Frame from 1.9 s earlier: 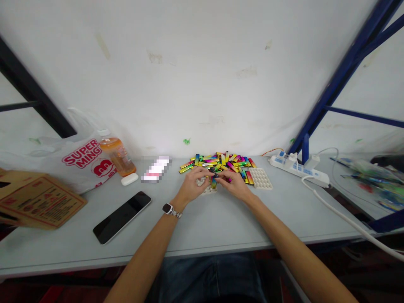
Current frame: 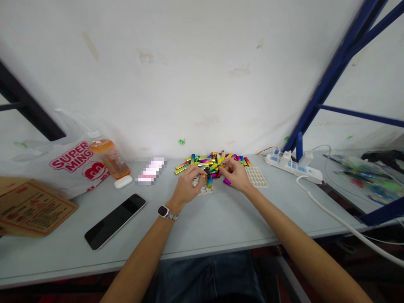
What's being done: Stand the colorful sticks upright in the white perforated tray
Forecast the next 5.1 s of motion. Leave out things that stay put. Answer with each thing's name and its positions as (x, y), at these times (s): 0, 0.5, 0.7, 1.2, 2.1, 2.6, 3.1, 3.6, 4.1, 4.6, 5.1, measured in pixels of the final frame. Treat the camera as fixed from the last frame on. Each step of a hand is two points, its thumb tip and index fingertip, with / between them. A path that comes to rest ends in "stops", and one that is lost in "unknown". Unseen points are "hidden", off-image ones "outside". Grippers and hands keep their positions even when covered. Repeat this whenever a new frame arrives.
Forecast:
iridescent pink-red stick: (223, 167) (212, 172) (214, 184) (215, 184) (215, 183) (215, 183) (215, 183) (215, 183) (215, 183) (212, 183) (211, 184)
left hand: (201, 175)/(206, 176) (208, 176)/(205, 174) (212, 178)/(209, 179) (206, 176)/(211, 179) (206, 176)/(210, 179) (206, 175)/(210, 179) (207, 176)/(210, 179) (207, 176)/(210, 180) (202, 172)/(205, 176) (209, 179)/(210, 177) (210, 182)/(213, 179)
right hand: (219, 168)/(221, 166) (218, 180)/(217, 177) (211, 194)/(210, 187) (213, 178)/(217, 190) (214, 176)/(215, 185) (214, 174)/(216, 187) (214, 177)/(215, 187) (214, 176)/(215, 186) (214, 178)/(217, 179) (212, 183)/(212, 183) (212, 184)/(210, 184)

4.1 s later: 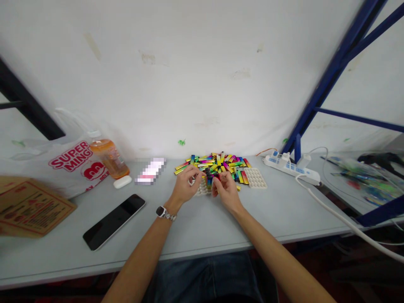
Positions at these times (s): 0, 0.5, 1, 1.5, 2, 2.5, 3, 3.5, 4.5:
left hand: (203, 173)/(205, 177) (210, 179)/(210, 177) (210, 183)/(213, 180) (205, 185)/(213, 182) (206, 190)/(217, 171) (207, 190)/(217, 171) (205, 179)/(210, 167) (198, 171)/(203, 166) (199, 171)/(206, 171)
right hand: (214, 178)/(217, 180) (212, 184)/(212, 183) (212, 185)/(210, 185) (215, 186)/(215, 179) (219, 187)/(215, 164) (232, 188)/(229, 182) (221, 188)/(220, 185) (222, 172)/(222, 183) (218, 180)/(217, 189)

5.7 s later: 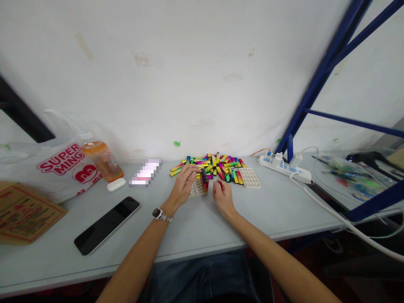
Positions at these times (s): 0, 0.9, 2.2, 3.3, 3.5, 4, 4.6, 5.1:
iridescent magenta stick: (219, 184) (209, 190) (202, 180) hidden hidden hidden hidden hidden
iridescent green-gold stick: hidden hidden hidden hidden hidden (220, 176) (213, 191) (211, 191)
left hand: (195, 172)/(202, 173) (215, 195)/(213, 191) (200, 175)/(201, 172) (193, 175)/(194, 174) (192, 175)/(194, 174) (195, 177)/(197, 178) (208, 186)/(206, 185) (208, 189)/(209, 186)
right hand: (214, 181)/(215, 190) (203, 199)/(210, 189) (211, 190)/(214, 181) (210, 174)/(206, 170) (210, 175)/(208, 172) (219, 182)/(216, 175) (211, 200)/(206, 198) (205, 193)/(206, 199)

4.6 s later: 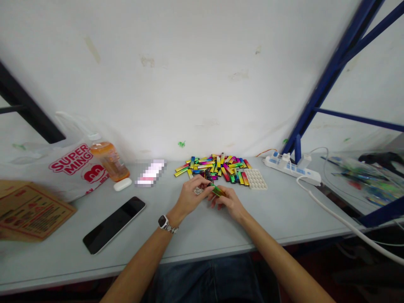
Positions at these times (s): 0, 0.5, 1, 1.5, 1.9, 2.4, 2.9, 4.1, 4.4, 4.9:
iridescent green-gold stick: (218, 192) (216, 193) (215, 187) (214, 187) (214, 187) (215, 187) (212, 189) (215, 191) (208, 191) (205, 178)
left hand: (213, 187)/(211, 186) (213, 190)/(214, 187) (216, 189)/(219, 187) (215, 188)/(219, 190) (216, 190)/(220, 190) (216, 190)/(217, 194) (209, 187)/(209, 191) (212, 190)/(212, 187) (207, 181)/(206, 179) (207, 176)/(206, 175)
right hand: (216, 201)/(211, 199) (210, 194)/(210, 201) (214, 181)/(218, 196) (214, 179)/(215, 192) (215, 181)/(215, 192) (214, 181)/(214, 194) (214, 182)/(215, 196) (207, 192)/(211, 190) (210, 197)/(215, 185) (220, 189)/(224, 184)

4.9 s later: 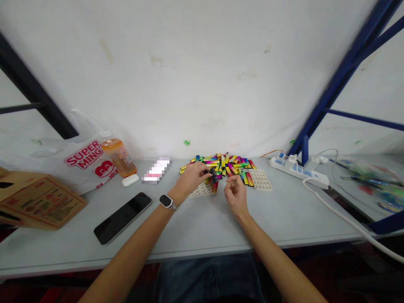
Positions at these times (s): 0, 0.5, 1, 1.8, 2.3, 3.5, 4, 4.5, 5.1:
white perforated tray: (203, 189) (203, 189) (203, 189) (203, 189) (203, 189) (210, 183) stops
left hand: (212, 175)/(211, 174) (211, 174)/(212, 173) (208, 176)/(210, 174) (207, 179)/(210, 175) (210, 181)/(212, 179) (212, 194)/(210, 172) (218, 188)/(214, 172) stops
right hand: (224, 188)/(228, 183) (224, 189)/(227, 185) (225, 184)/(228, 183) (223, 179)/(221, 173) (221, 175)/(222, 176) (223, 175)/(223, 183) (224, 177)/(224, 186) stops

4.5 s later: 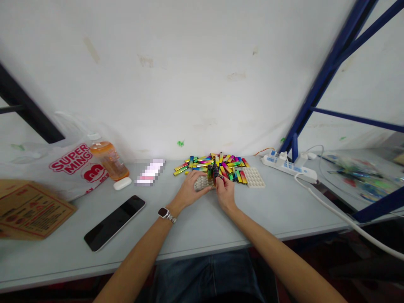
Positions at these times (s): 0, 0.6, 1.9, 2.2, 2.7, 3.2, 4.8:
iridescent magenta stick: (221, 180) (220, 180) hidden (213, 184) (212, 174) (212, 173) hidden
left hand: (211, 187)/(208, 176) (211, 187)/(207, 177) (211, 184)/(211, 180) (212, 181)/(210, 178) (212, 172)/(210, 170) (211, 173)/(210, 171) (209, 184)/(210, 183)

